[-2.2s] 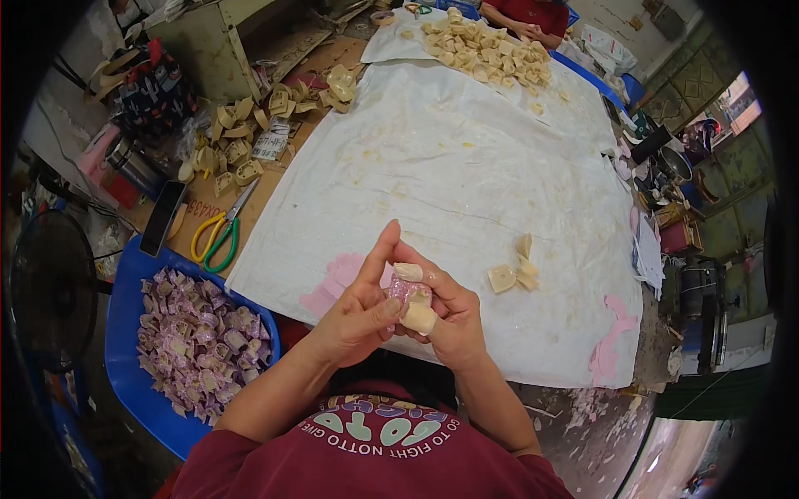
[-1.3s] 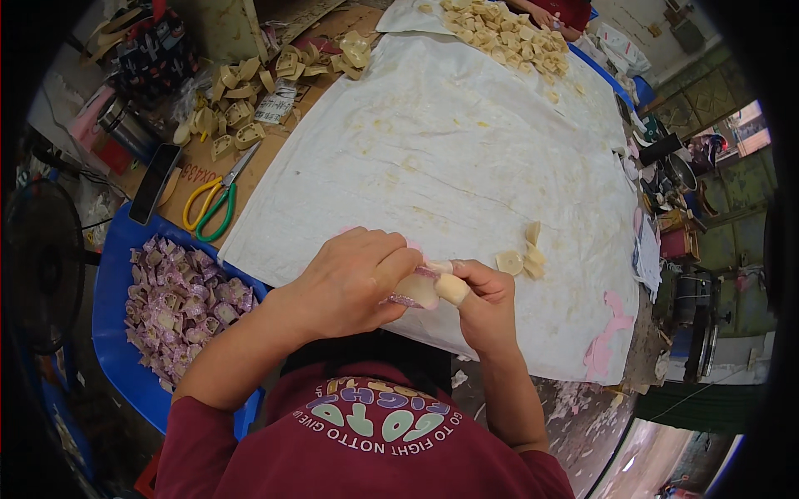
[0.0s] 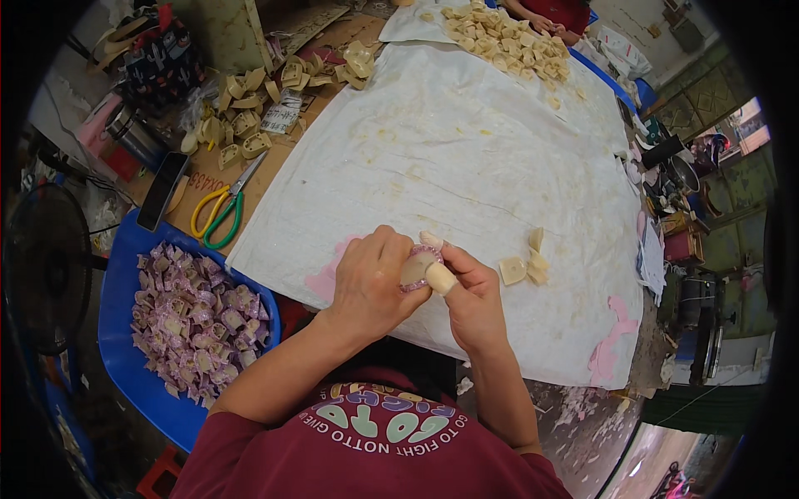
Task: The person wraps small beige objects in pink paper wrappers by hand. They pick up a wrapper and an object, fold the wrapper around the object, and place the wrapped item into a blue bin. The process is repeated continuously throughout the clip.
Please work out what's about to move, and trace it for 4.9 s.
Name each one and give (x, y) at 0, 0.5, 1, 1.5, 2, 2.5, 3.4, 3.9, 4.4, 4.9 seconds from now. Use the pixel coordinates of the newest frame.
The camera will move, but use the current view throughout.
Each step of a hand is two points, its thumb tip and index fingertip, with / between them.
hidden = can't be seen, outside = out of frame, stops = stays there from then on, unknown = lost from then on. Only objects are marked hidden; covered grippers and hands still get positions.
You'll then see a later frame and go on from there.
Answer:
beige piece in glittery pink wrapper: (418, 268) (407, 270) (405, 268) (422, 251) (427, 259) (419, 270) (414, 269) hidden hidden hidden
pink wrapper strip: hidden hidden hidden hidden hidden hidden hidden (367, 257) (374, 257) (384, 249)
left hand: (423, 281)/(409, 254) (401, 230)/(432, 251) (401, 229)/(425, 242) (406, 251)/(422, 257) (413, 263)/(419, 242) (402, 255)/(416, 258) (419, 277)/(418, 252) (183, 293)/(148, 262) (375, 281)/(363, 229) (393, 260)/(399, 246)
right hand: (431, 269)/(424, 237) (405, 293)/(416, 238) (405, 292)/(415, 236) (433, 277)/(449, 225) (444, 275)/(447, 244) (436, 276)/(436, 251) (433, 283)/(434, 262) (394, 277)/(397, 262) (395, 262)/(395, 259) (415, 274)/(418, 259)

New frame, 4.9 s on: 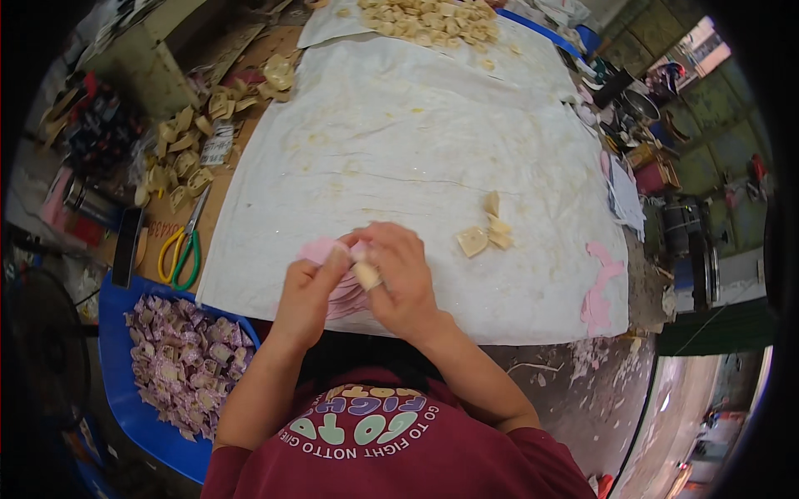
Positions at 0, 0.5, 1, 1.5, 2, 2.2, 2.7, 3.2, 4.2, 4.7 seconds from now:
pink wrapper strip: (332, 251) (338, 238) (330, 256) (328, 259) (343, 260) (357, 274) (357, 281) (355, 264) (388, 292) (375, 284)
small beige molded piece: (472, 242) (482, 249) (356, 289) (360, 286) (364, 271) (366, 270) (366, 285) (371, 271) (373, 317) (366, 276)
left hand: (343, 260)/(349, 244) (312, 227)/(336, 218) (319, 257)/(353, 230) (320, 262)/(353, 231) (336, 262)/(355, 256) (361, 275)/(366, 273) (359, 285)/(366, 241) (347, 267)/(360, 253) (358, 335)/(358, 329) (359, 291)/(365, 283)
right hand: (367, 269)/(365, 253) (486, 252)/(475, 235) (385, 289)/(378, 269) (385, 290)/(378, 270) (389, 284)/(388, 269) (383, 285)/(383, 269) (392, 295)/(383, 280) (372, 284)/(380, 267) (412, 295)/(391, 271) (383, 294)/(381, 260)

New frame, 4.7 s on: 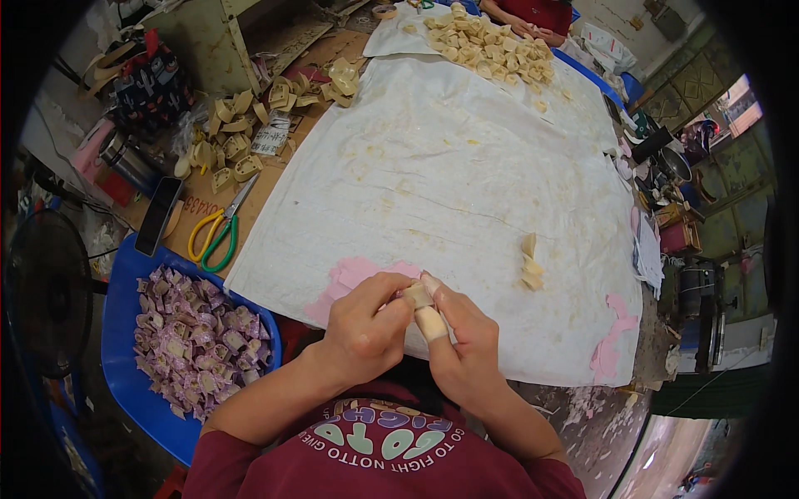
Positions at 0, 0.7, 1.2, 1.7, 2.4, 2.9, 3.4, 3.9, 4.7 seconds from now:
pink wrapper strip: (422, 305) (407, 294) (397, 299) (414, 271) (398, 280) (391, 279) (404, 303) (412, 317) (417, 285)
small beige molded piece: (416, 297) (417, 296) (410, 300) (423, 275) (399, 285) (398, 287) (404, 305) (415, 320) (417, 289)
left hand: (402, 309)/(411, 303) (407, 300)/(418, 293) (409, 304)/(404, 297) (405, 285)/(415, 265) (389, 265)/(391, 228) (391, 276)/(392, 229) (410, 323)/(390, 230) (391, 320)/(433, 281) (425, 302)/(403, 275)
right hand: (426, 315)/(428, 283) (420, 313)/(421, 291) (427, 305)/(425, 299) (439, 288)/(442, 287) (403, 289)/(394, 257) (393, 310)/(397, 262) (417, 302)/(403, 265) (428, 297)/(418, 294) (445, 273)/(426, 262)

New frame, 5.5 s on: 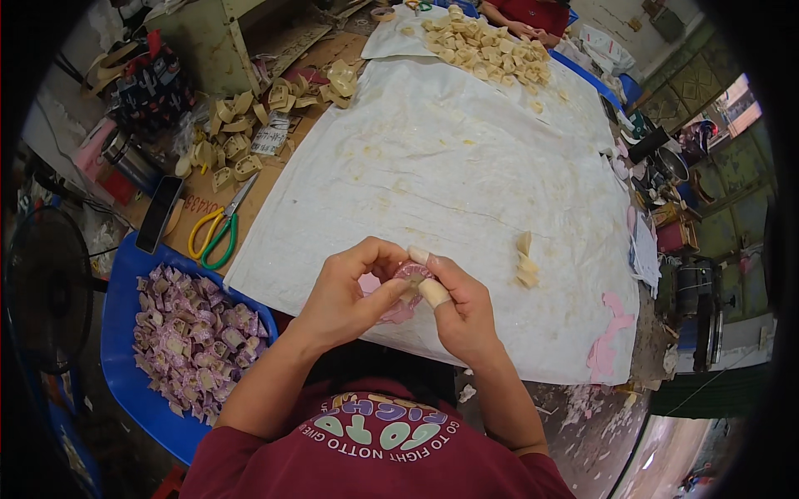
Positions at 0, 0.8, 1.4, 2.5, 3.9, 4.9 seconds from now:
pink wrapper strip: hidden hidden hidden (358, 273) (292, 254) (336, 243)
small beige molded piece: (524, 243) (524, 243) (524, 243) (524, 243) (524, 243) (474, 222)
left hand: (407, 290)/(406, 255) (427, 290)/(430, 260) (410, 312)/(410, 290) (294, 313)/(282, 290) (269, 246)/(294, 235) (314, 230)/(342, 218)
right hand: (423, 286)/(415, 255) (450, 265)/(425, 299) (435, 304)/(428, 294) (385, 286)/(385, 276) (408, 286)/(408, 272) (477, 236)/(474, 212)

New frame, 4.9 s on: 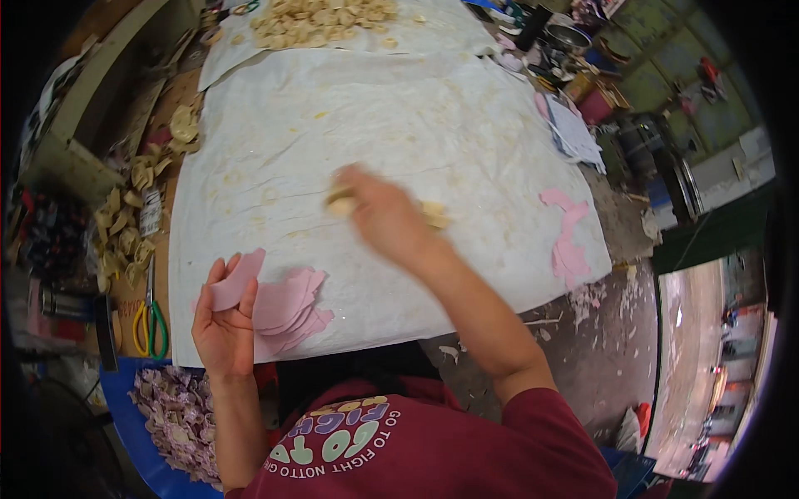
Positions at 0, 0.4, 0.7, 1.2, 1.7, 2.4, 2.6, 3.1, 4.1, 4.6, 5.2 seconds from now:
pink wrapper strip: (235, 283) (248, 261) (259, 277) (255, 298) (263, 303) (280, 301) (278, 310) (285, 313) (310, 317) (302, 311) (294, 305)
small beige molded piece: (340, 196) (249, 339) (268, 311) (273, 325) (273, 311) (279, 304) (280, 309) (286, 304) (292, 351) (289, 305) (290, 307)
left hand: (202, 287)/(221, 261) (214, 274)/(237, 244) (219, 288)/(237, 260) (219, 313)/(246, 276) (248, 307)/(267, 301) (271, 310)/(269, 260) (273, 314)/(281, 267) (263, 311)/(273, 300) (282, 367)/(274, 368) (288, 327)/(284, 316) (284, 310)/(280, 308)
right hand: (352, 208)/(335, 186) (264, 350)/(242, 320) (289, 332)/(267, 293) (302, 318)/(278, 310) (299, 321)/(286, 308) (303, 302)/(283, 295) (301, 311)/(287, 300) (291, 313)/(296, 301) (331, 309)/(310, 307) (307, 316)/(293, 294) (304, 315)/(295, 298)

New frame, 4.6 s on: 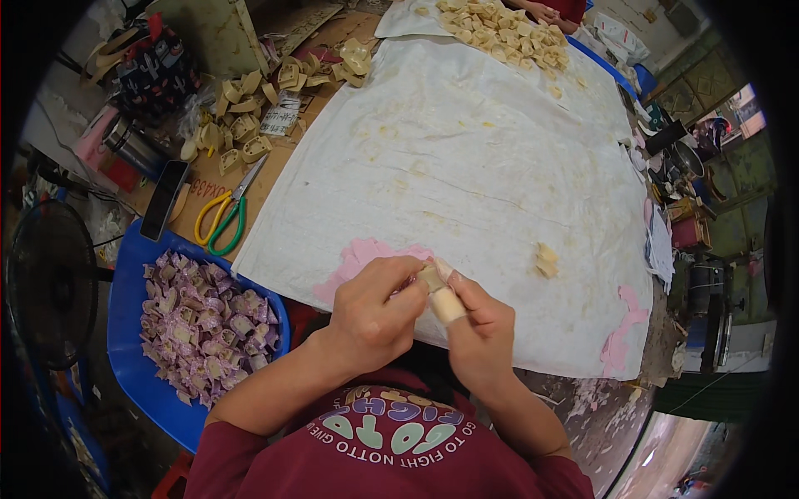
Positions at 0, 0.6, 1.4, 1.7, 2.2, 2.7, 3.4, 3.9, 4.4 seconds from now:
pink wrapper strip: (438, 289) (422, 279) (404, 276) (417, 252) (405, 277) (411, 256) (419, 274) (406, 275) (430, 268)
small beige molded piece: (429, 278) (433, 280) (416, 279) (426, 255) (407, 287) (418, 263) (419, 281) (408, 284) (430, 271)
left hand: (412, 297)/(423, 286) (419, 280)/(423, 277) (408, 282)/(407, 269) (409, 244)/(420, 226) (403, 246)/(415, 213) (423, 259)/(407, 197) (410, 301)/(449, 234) (388, 293)/(421, 250) (438, 287)/(430, 244)
right hand: (441, 296)/(435, 270) (437, 293)/(444, 275) (433, 285)/(431, 275) (449, 274)/(454, 258) (419, 276)/(404, 239) (419, 281)/(421, 232) (441, 266)/(421, 260) (429, 281)/(420, 269) (454, 257)/(438, 242)

